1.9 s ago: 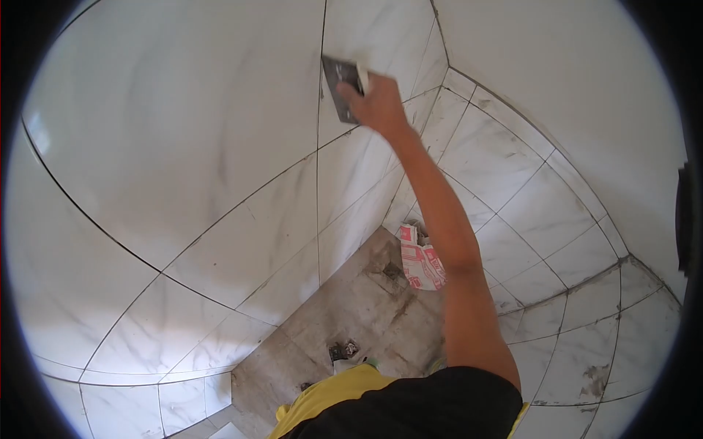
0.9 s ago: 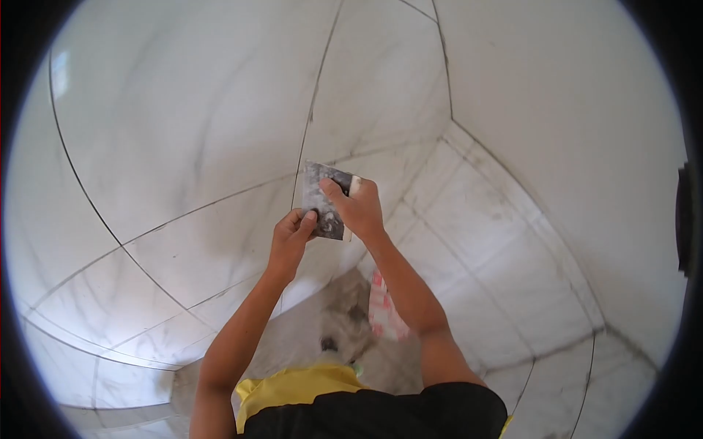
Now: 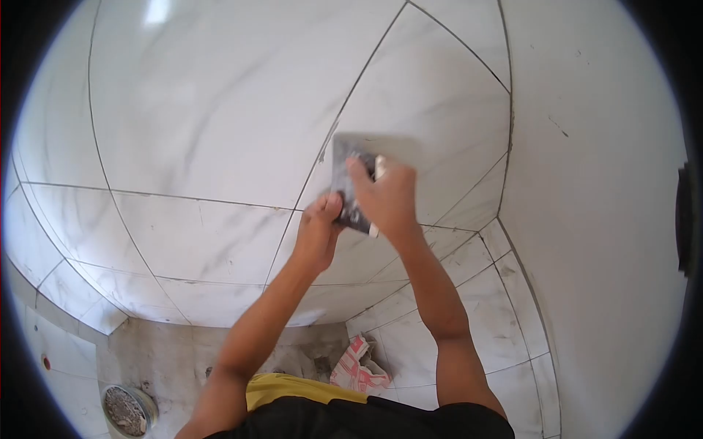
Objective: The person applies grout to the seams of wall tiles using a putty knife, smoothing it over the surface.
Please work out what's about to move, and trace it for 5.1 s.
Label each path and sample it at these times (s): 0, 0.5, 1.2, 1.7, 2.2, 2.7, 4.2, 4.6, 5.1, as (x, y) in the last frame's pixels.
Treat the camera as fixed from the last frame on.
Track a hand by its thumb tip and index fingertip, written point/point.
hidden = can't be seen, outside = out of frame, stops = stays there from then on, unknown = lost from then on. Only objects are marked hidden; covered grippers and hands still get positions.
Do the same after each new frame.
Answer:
metal putty knife with white handle: (356, 183) (354, 188) (339, 207) (329, 202) (360, 160) (353, 171) (317, 144) (333, 134) (318, 153)
left hand: (337, 190)/(351, 198) (337, 195)/(349, 202) (323, 213)/(334, 220) (314, 212)/(322, 219) (335, 171)/(344, 182) (332, 182)/(336, 196) (341, 133)/(316, 147) (346, 144)/(324, 152) (327, 165)/(314, 159)
right hand: (352, 158)/(365, 171) (353, 165)/(366, 182) (337, 188)/(346, 198) (328, 185)/(335, 192) (359, 138)/(366, 153) (356, 150)/(361, 159) (323, 145)/(298, 148) (319, 149)/(293, 150) (313, 165)/(286, 169)

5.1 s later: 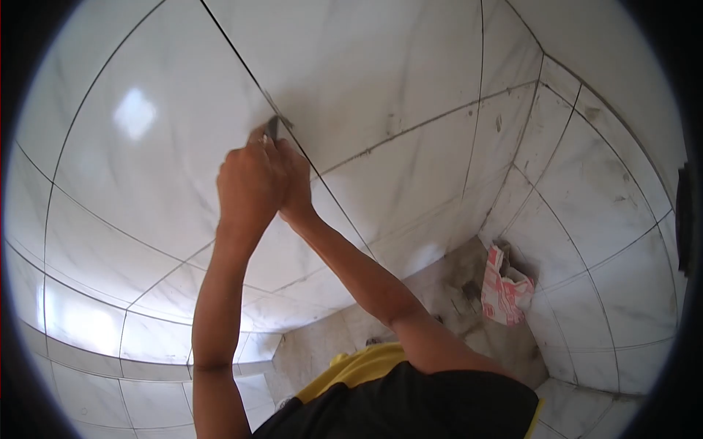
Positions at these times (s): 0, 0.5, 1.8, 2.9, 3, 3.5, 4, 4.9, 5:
metal putty knife with white handle: (271, 134) (274, 142) (248, 135) (266, 160) (248, 141) (271, 162) (304, 205) (293, 101) (297, 93)
left hand: (271, 143)/(267, 144) (271, 149)/(268, 148) (237, 117)/(239, 113) (255, 148)/(255, 147) (239, 128)/(242, 133) (262, 148)/(261, 147) (294, 193)/(291, 184) (111, 243)/(110, 219) (97, 248)/(93, 226)
right hand: (282, 142)/(268, 163) (288, 149)/(276, 165) (273, 112)/(264, 130) (281, 146)/(273, 160) (273, 126)/(265, 143) (288, 144)/(279, 161) (311, 199)/(313, 198) (291, 107)/(303, 110) (296, 103)/(306, 105)

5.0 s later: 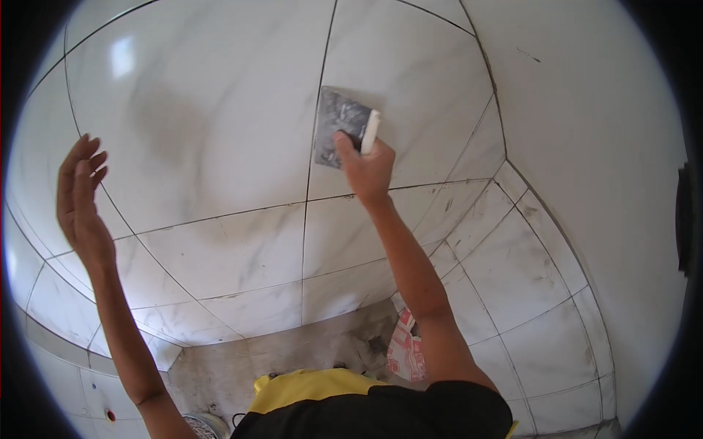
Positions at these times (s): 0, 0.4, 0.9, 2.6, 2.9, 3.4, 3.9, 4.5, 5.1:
metal putty knife with white handle: (344, 128) (333, 147) (350, 133) hidden hidden (369, 74) outside outside outside

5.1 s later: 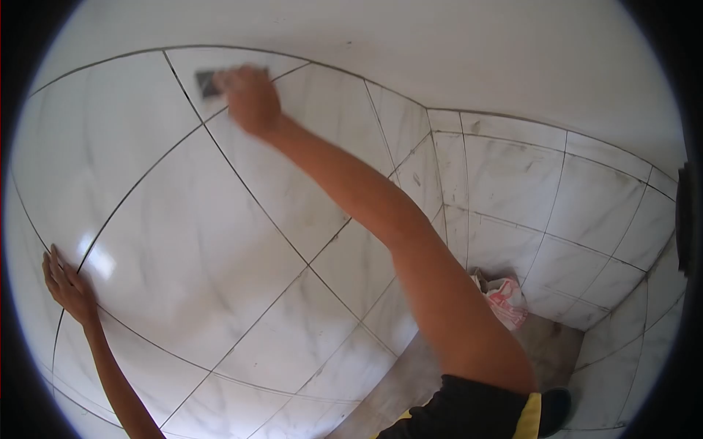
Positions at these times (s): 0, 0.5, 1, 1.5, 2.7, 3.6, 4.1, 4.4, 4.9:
metal putty knife with white handle: (220, 82) (189, 79) (238, 100) (265, 95) (247, 133) (299, 102) (334, 76) (309, 86) (339, 76)
left hand: (62, 265)/(52, 247) (62, 267)/(52, 246) (62, 267)/(52, 247) (62, 268)/(52, 249) (61, 271)/(51, 250) (63, 272)/(53, 254) (63, 273)/(52, 255) (65, 276)/(52, 261) (71, 199)/(60, 182)
right hand: (239, 86)/(226, 71) (204, 89)/(194, 75) (252, 99)/(243, 88) (288, 92)/(277, 77) (267, 127)/(242, 125) (310, 116)/(303, 102) (338, 99)/(331, 83) (323, 98)/(307, 82) (346, 95)/(339, 79)

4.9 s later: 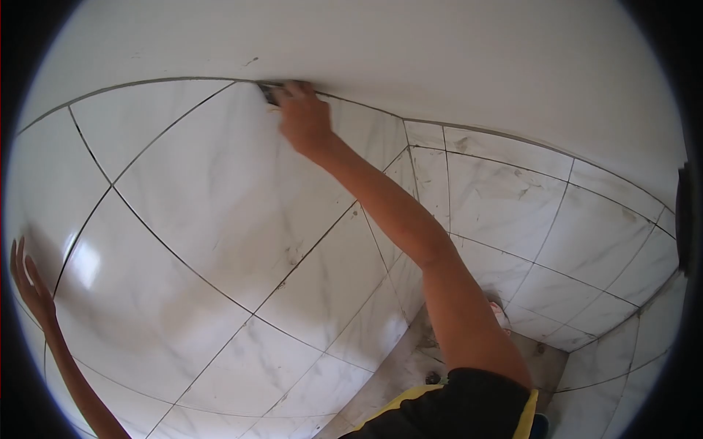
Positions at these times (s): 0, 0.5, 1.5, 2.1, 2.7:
metal putty knife with white handle: (274, 93) (324, 110) (304, 113) (293, 101) (255, 101)
right hand: (283, 118)/(273, 97) (328, 133)/(318, 110) (322, 126)/(310, 102) (307, 125)/(293, 97) (272, 123)/(254, 94)

